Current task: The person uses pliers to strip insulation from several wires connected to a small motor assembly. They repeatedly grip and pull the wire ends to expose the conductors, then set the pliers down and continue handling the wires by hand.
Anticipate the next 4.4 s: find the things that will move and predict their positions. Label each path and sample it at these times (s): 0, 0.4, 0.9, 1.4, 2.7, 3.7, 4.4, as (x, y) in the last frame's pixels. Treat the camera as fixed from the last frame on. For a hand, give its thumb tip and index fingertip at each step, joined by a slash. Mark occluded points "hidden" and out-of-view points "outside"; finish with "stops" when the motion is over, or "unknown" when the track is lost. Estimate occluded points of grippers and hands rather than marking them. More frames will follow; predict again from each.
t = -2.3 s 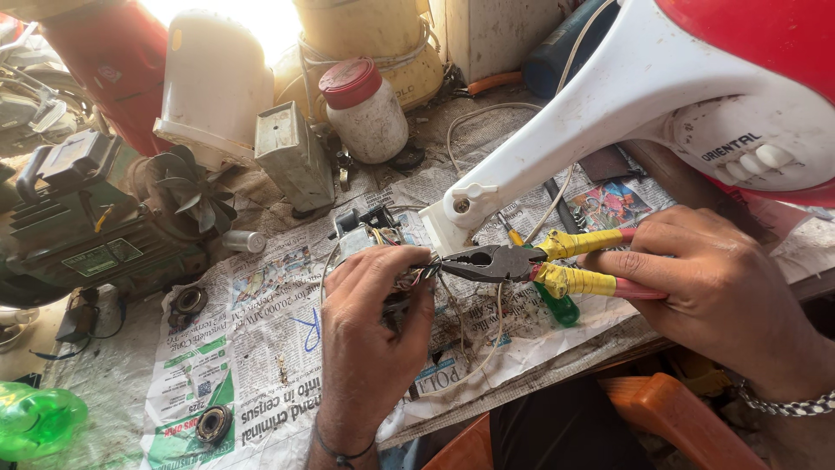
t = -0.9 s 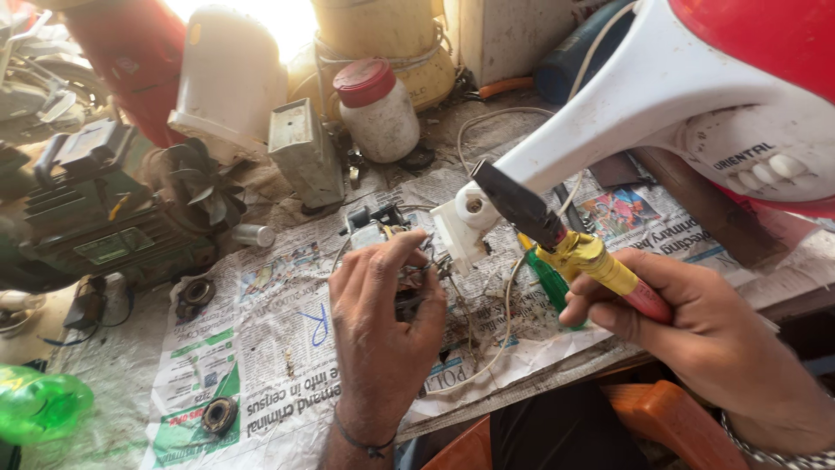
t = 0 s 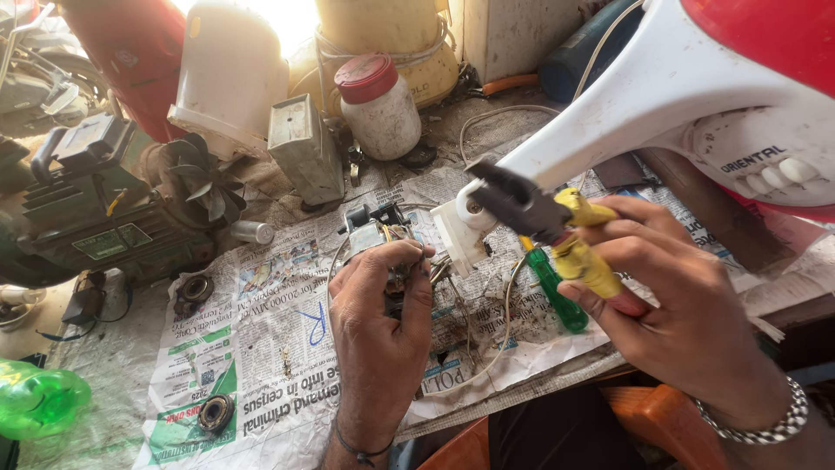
pliers with yellow-taped red handles: (564, 235) (518, 257) (508, 268) (503, 269) (521, 263) (528, 269) (527, 270)
bundle of thin motor wires: (428, 265) (420, 266) (420, 271) (412, 271) (413, 270) (421, 273) (420, 274)
left hand: (428, 265)/(419, 253) (423, 273)/(425, 256) (412, 288)/(422, 257) (426, 285)/(425, 256) stops
right hand: (564, 299)/(578, 275) (562, 305)/(550, 274) (560, 298)/(539, 282) (549, 299)/(530, 275) (559, 287)/(543, 258) (569, 286)/(549, 261) (561, 279)/(550, 262)

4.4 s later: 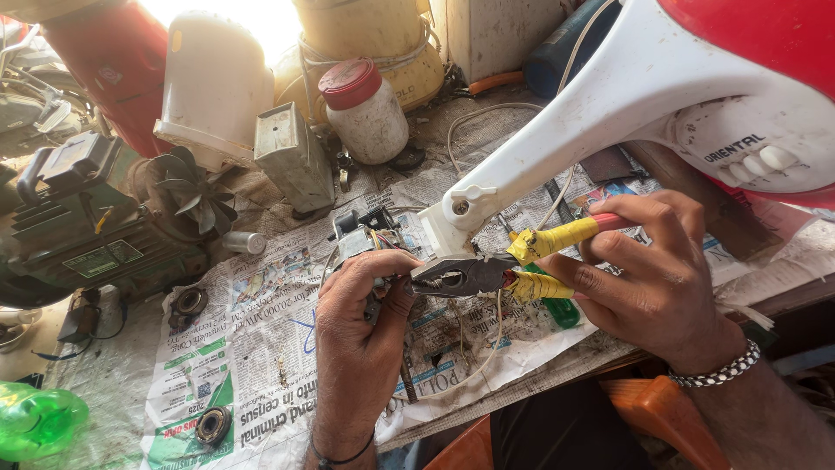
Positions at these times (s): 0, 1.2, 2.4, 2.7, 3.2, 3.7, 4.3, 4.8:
pliers with yellow-taped red handles: (517, 269) (517, 270) (516, 269) (516, 270) (515, 275) (523, 289) (552, 261) (610, 255)
bundle of thin motor wires: (410, 278) (410, 280) (405, 281) (406, 282) (406, 282) (411, 269) (429, 274) (415, 277)
left hand: (416, 285)/(416, 267) (418, 289)/(417, 271) (418, 292)/(415, 270) (416, 290)/(414, 271) (418, 292)/(415, 270) (420, 282)/(419, 271) (417, 280)/(427, 275) (407, 301)/(401, 230)
right hand: (551, 277)/(539, 260) (549, 273)/(546, 261) (549, 276)/(543, 261) (549, 276)/(542, 260) (563, 290)/(542, 263) (587, 339)/(579, 318) (604, 317)/(591, 306) (657, 309)/(653, 267)

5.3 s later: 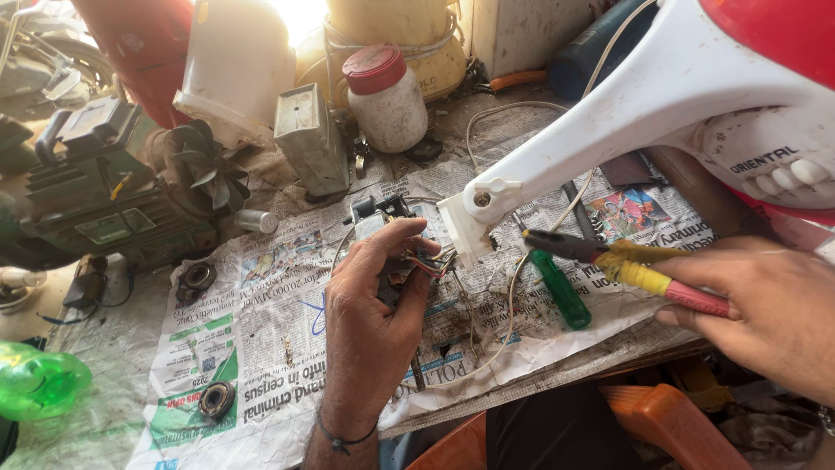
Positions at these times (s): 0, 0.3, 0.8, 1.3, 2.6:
pliers with yellow-taped red handles: (616, 262) (624, 236) (602, 224) (605, 242) (605, 242)
bundle of thin motor wires: (433, 260) (432, 260) (432, 262) (433, 259) (454, 255)
left hand: (429, 269)/(423, 223) (424, 269)/(424, 224) (412, 274)/(407, 214) (419, 258)/(406, 212) (448, 257)/(447, 248)
right hand: (658, 318)/(664, 286) (670, 292)/(670, 258) (622, 290)/(642, 250) (476, 276)/(468, 245) (470, 248)/(473, 235)

